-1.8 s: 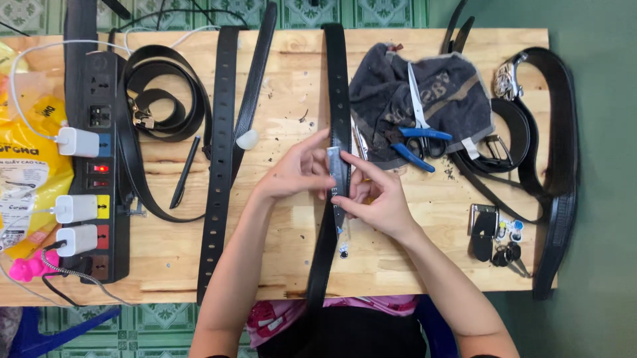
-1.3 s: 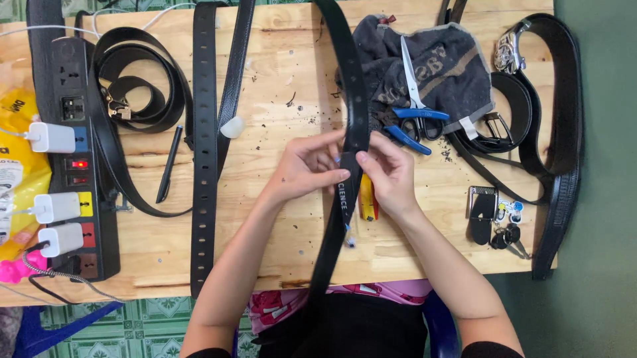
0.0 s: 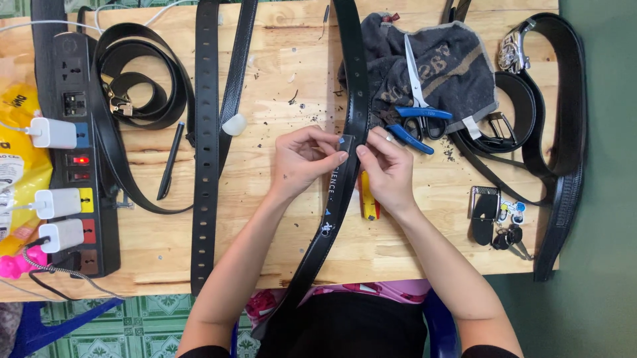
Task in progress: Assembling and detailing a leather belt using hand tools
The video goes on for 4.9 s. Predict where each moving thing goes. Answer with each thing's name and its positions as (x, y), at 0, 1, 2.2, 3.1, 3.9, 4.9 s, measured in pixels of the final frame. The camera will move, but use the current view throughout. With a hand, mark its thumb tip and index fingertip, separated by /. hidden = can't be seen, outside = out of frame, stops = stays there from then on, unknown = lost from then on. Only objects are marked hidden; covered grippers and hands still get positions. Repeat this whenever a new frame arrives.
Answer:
black leather belt strap without buckle: (350, 159) (350, 160) (352, 163) (276, 179) (312, 181) (317, 197)
small clear plastic ruler: (334, 186) (334, 187) (336, 184) (266, 158) (309, 169) (316, 183)
left hand: (346, 158)/(339, 139) (347, 159)/(338, 142) (351, 151)/(343, 129) (275, 113)/(275, 98) (321, 127)/(317, 112) (328, 144)/(327, 130)
right hand: (362, 145)/(357, 129) (361, 147)/(355, 131) (364, 143)/(357, 127) (394, 131)/(380, 122) (465, 173)/(460, 170) (394, 305)/(403, 266)

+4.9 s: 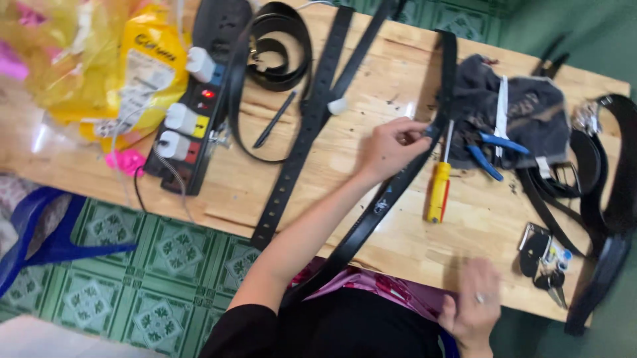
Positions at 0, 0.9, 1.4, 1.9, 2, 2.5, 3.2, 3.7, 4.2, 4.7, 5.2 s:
black leather belt strap without buckle: (400, 184) (401, 170) (393, 178) (399, 170) (402, 169) (401, 167) (415, 151) (420, 142) stops
small clear plastic ruler: (403, 171) (402, 159) (398, 161) (398, 159) (399, 158) (399, 159) (399, 157) (405, 153) (407, 152) (412, 151) (413, 152)
black pen: (275, 119) (252, 146) (485, 154) (479, 162) (482, 159) (508, 161) (458, 169) (459, 162) (460, 164) (456, 171) (454, 170)
left hand: (428, 139)/(431, 128) (420, 137)/(418, 123) (421, 129)/(424, 113) (419, 128)/(423, 113) (421, 128)/(424, 113) (423, 128)/(425, 113) (421, 132)/(422, 118) (423, 132)/(425, 115) (425, 124)/(432, 116) (425, 132)/(440, 116) (425, 132)/(440, 115)
right hand: (448, 299)/(462, 266) (265, 140)/(254, 136) (485, 156)/(488, 146) (489, 170)/(505, 168) (492, 168)/(504, 165) (520, 163)/(538, 167) (431, 162)/(451, 153) (463, 136)/(454, 139) (464, 137)/(454, 141) (443, 144)/(447, 144) (435, 141)/(444, 144)

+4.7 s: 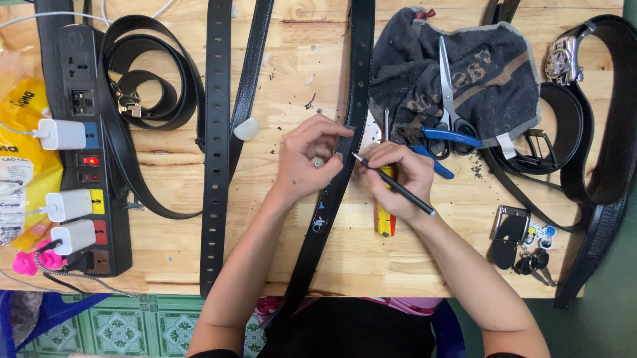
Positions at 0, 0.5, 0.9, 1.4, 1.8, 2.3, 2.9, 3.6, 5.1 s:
black leather belt strap without buckle: (347, 159) (347, 163) (346, 162) (346, 164) (346, 164) (345, 164) (337, 171) (319, 196) (319, 196)
small clear plastic ruler: (329, 183) (331, 183) (328, 183) (328, 184) (328, 184) (327, 184) (315, 190) (310, 174) (309, 187)
black pen: (394, 184) (392, 183) (391, 184) (390, 183) (390, 184) (386, 181) (409, 193) (486, 199) (387, 179)
left hand: (342, 152)/(353, 132) (342, 153)/(353, 130) (341, 152)/(354, 129) (341, 153)/(353, 129) (341, 154)/(353, 130) (340, 154)/(354, 130) (330, 149)/(343, 125) (298, 142)/(305, 124) (326, 142)/(329, 136)
right hand: (365, 166)/(369, 165) (355, 163)/(366, 165) (353, 163)/(364, 166) (353, 163)/(364, 165) (353, 163)/(364, 165) (352, 158)/(360, 164) (379, 166)/(385, 166) (467, 176)/(472, 175) (377, 177)/(385, 175)

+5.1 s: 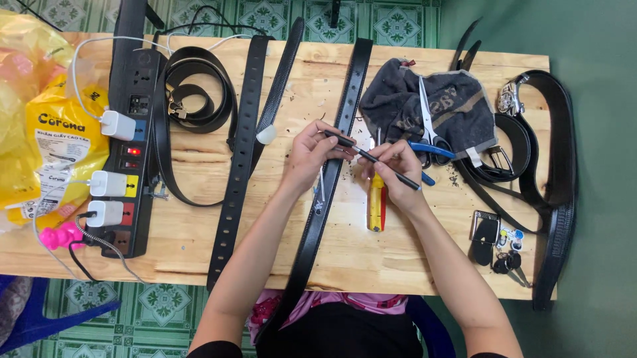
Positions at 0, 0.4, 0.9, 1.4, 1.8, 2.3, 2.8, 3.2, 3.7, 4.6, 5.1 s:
black pen: (383, 166) (384, 166) (354, 152) (377, 163) (399, 114) (370, 95) (312, 65) (309, 61) (317, 65) (310, 44) (312, 49)
left hand: (336, 137)/(338, 133) (353, 158)/(354, 151) (338, 140)/(336, 122) (333, 133)/(330, 116) (301, 116)/(309, 108) (292, 110)/(308, 108) (267, 109)/(296, 103) (255, 111)/(290, 102) (257, 111)/(292, 103) (258, 113)/(292, 114) (259, 113)/(293, 114)
right hand: (376, 162)/(382, 162) (368, 166)/(376, 162) (374, 176)/(361, 159) (386, 158)/(381, 150) (399, 123)/(398, 109) (398, 87)/(365, 79) (365, 46)/(310, 47) (353, 46)/(302, 38) (351, 44)/(303, 44) (361, 40)/(305, 36) (359, 42)/(310, 34)

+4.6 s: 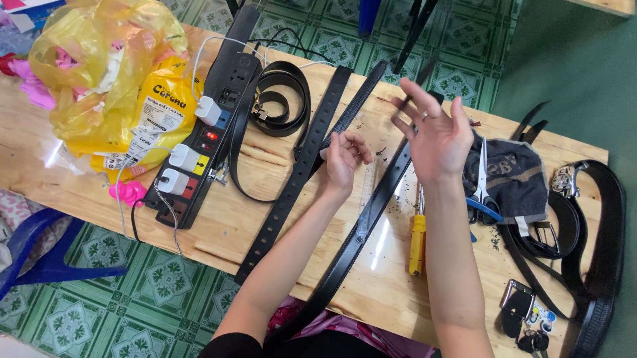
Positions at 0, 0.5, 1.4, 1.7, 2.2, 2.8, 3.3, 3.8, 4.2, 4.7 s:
black pen: (414, 89) (412, 93) (403, 111) (373, 131) (366, 149) (381, 132) (373, 124) (412, 118) (411, 111) (426, 108)
left hand: (332, 133)/(361, 141) (333, 133)/(362, 142) (340, 132)/(368, 144) (357, 141)/(370, 154) (359, 149)/(350, 118) (363, 140)/(364, 131) (367, 138)/(364, 131) (354, 138)/(357, 130) (351, 138)/(357, 134) (350, 140)/(360, 136)
right hand: (463, 97)/(410, 82) (459, 99)/(413, 81) (424, 110)/(419, 111) (377, 125)/(386, 104) (369, 140)/(372, 139) (375, 131)/(389, 121) (365, 133)/(370, 128) (457, 122)/(421, 102) (463, 117)/(423, 96) (461, 108)/(429, 92)

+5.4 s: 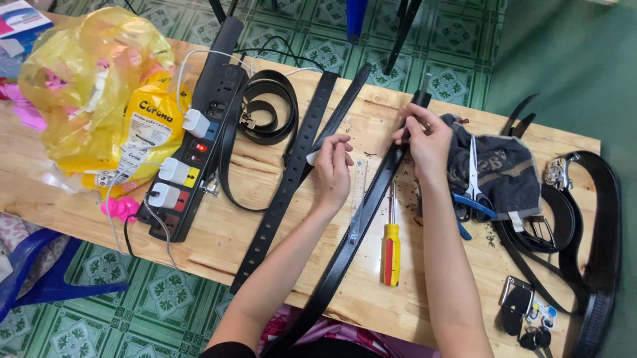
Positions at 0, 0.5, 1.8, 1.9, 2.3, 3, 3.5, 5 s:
black pen: (416, 109) (420, 112) (422, 119) (401, 120) (405, 123) (433, 89) (426, 105) (458, 117)
left hand: (336, 145)/(348, 142) (336, 145)/(349, 142) (342, 145)/(354, 143) (338, 145)/(352, 142) (345, 146)/(354, 143) (343, 146)/(354, 144) (346, 146)/(357, 144) (349, 147)/(360, 147)
right hand: (410, 119)/(409, 105) (481, 110)/(432, 90) (463, 105)/(420, 91) (463, 105)/(414, 103) (415, 109)/(411, 99) (418, 110)/(421, 98) (467, 102)/(421, 97) (518, 106)/(469, 104)

